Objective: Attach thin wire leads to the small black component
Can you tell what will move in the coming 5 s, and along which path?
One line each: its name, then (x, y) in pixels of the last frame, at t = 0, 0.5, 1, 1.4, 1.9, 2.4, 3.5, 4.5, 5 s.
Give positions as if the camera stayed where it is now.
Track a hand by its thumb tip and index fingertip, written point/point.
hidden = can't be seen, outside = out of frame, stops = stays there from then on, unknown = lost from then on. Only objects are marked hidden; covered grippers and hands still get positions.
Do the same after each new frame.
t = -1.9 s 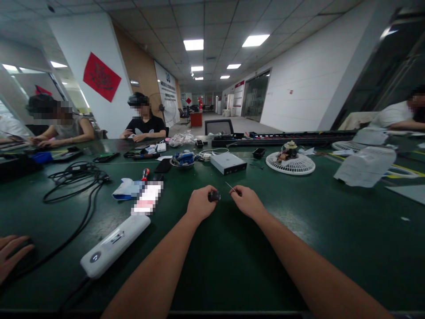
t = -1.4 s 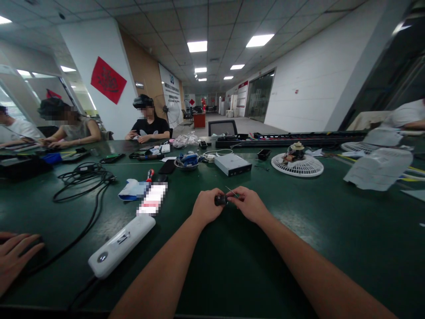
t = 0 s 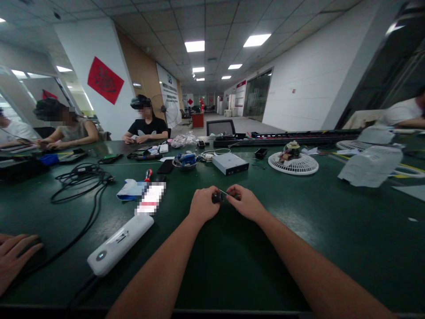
small screwdriver: (230, 195) (232, 197) (233, 198) (233, 200) (230, 206) (235, 190) (232, 192) (232, 199) (227, 205)
small round metal cap: hidden hidden hidden (225, 203) hidden hidden hidden (226, 209) (223, 220)
right hand: (227, 196)/(226, 194) (230, 199)/(228, 199) (231, 199)/(231, 202) (230, 200)/(231, 204) (226, 220)/(232, 213) (228, 199)/(227, 197) (230, 194)/(230, 193) (230, 200)/(230, 204) (218, 212)/(224, 208)

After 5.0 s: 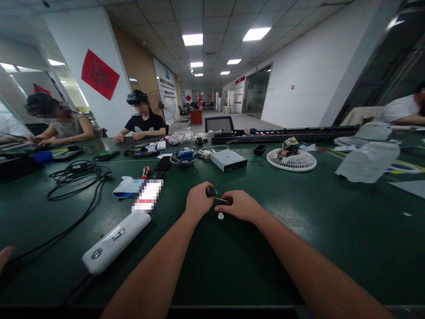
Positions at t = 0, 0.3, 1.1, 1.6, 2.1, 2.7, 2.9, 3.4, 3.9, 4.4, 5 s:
small black cylindrical component: (211, 191) (210, 191) (217, 196) (210, 190) (213, 191) (214, 191) (214, 193) (212, 192) (216, 194) stops
small screwdriver: (225, 201) (225, 203) (232, 188) (230, 191) (231, 191) (231, 194) (238, 191) (231, 189) (232, 186) (232, 188) (230, 191)
small round metal cap: (220, 216) hidden hidden hidden hidden hidden (230, 195) hidden hidden hidden hidden
left hand: (210, 196)/(213, 189) (211, 196)/(213, 189) (219, 200)/(223, 194) (212, 194)/(215, 188) (213, 196)/(218, 190) (213, 196)/(219, 189) (213, 196)/(218, 189) (212, 197)/(217, 189) (221, 198)/(222, 192) (217, 198)/(222, 194) (217, 200)/(224, 196)
right hand: (216, 208)/(222, 205) (219, 214)/(221, 210) (224, 197)/(228, 195) (229, 194)/(226, 194) (229, 194)/(226, 194) (230, 198)/(234, 204) (233, 194)/(238, 201) (227, 194)/(229, 194) (224, 194)/(222, 191) (222, 197)/(226, 197) (222, 198)/(224, 197)

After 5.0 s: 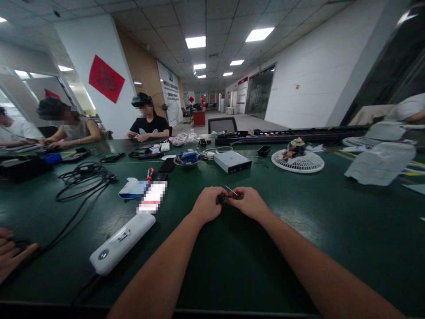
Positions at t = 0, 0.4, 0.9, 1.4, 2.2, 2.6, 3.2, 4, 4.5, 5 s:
small black cylindrical component: (221, 199) (213, 191) (216, 194) stops
small round metal cap: hidden hidden hidden (234, 216) (229, 201) (226, 194) (226, 194) hidden hidden hidden
left hand: (221, 202)/(228, 198) (214, 197)/(217, 190) (215, 197)/(221, 192) stops
right hand: (227, 200)/(229, 199) (233, 197)/(231, 197) (231, 200)/(228, 199) (232, 199)/(233, 203) (230, 197)/(229, 192) (230, 195)/(225, 190) (229, 193)/(227, 190) (228, 194)/(229, 196) (234, 196)/(231, 196) (233, 199)/(230, 200)

